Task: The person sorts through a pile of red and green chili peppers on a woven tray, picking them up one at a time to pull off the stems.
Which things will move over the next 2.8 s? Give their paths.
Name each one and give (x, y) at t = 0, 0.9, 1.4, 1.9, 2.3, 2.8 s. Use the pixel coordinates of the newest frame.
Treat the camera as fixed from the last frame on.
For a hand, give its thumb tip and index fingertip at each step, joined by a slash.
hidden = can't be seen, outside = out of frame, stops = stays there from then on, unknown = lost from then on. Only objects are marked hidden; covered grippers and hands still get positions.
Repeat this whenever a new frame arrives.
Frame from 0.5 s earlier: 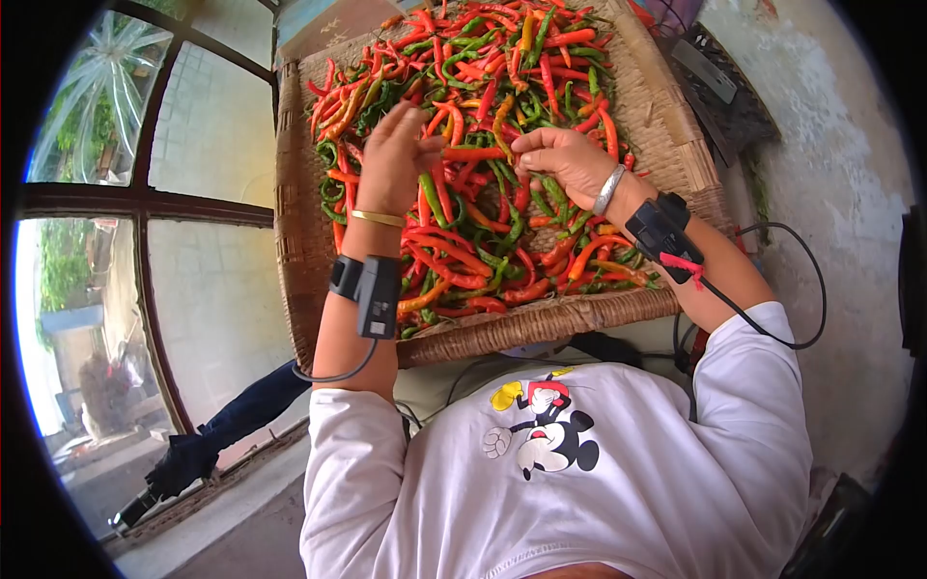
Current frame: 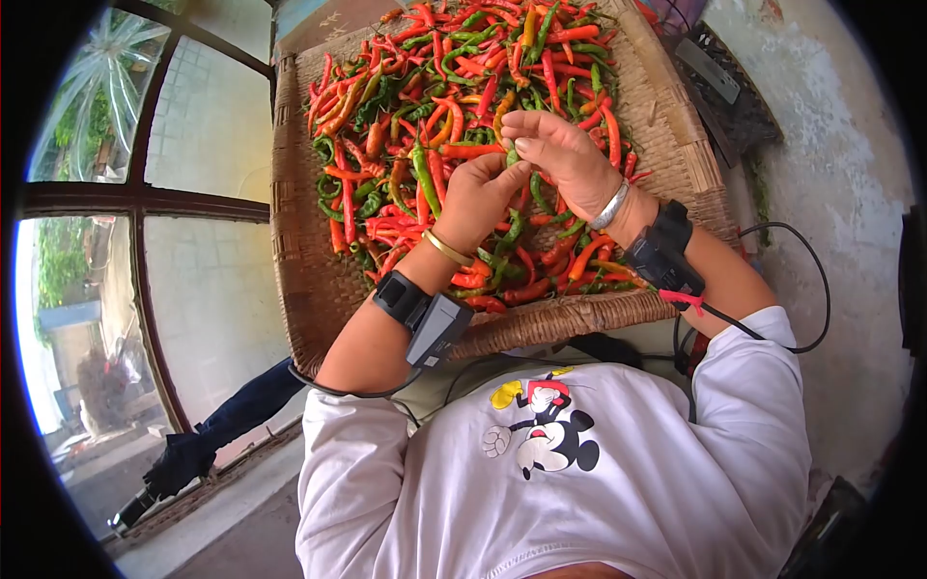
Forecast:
left hand: (529, 171)/(526, 181) (510, 174)/(505, 183) (489, 174)/(492, 155) (480, 186)/(482, 178) (514, 182)/(507, 166) (529, 180)/(513, 133)
right hand: (519, 144)/(502, 124) (547, 121)/(536, 128) (517, 157)/(514, 164) (517, 168)/(512, 171) (517, 154)/(512, 149) (510, 156)/(513, 153)

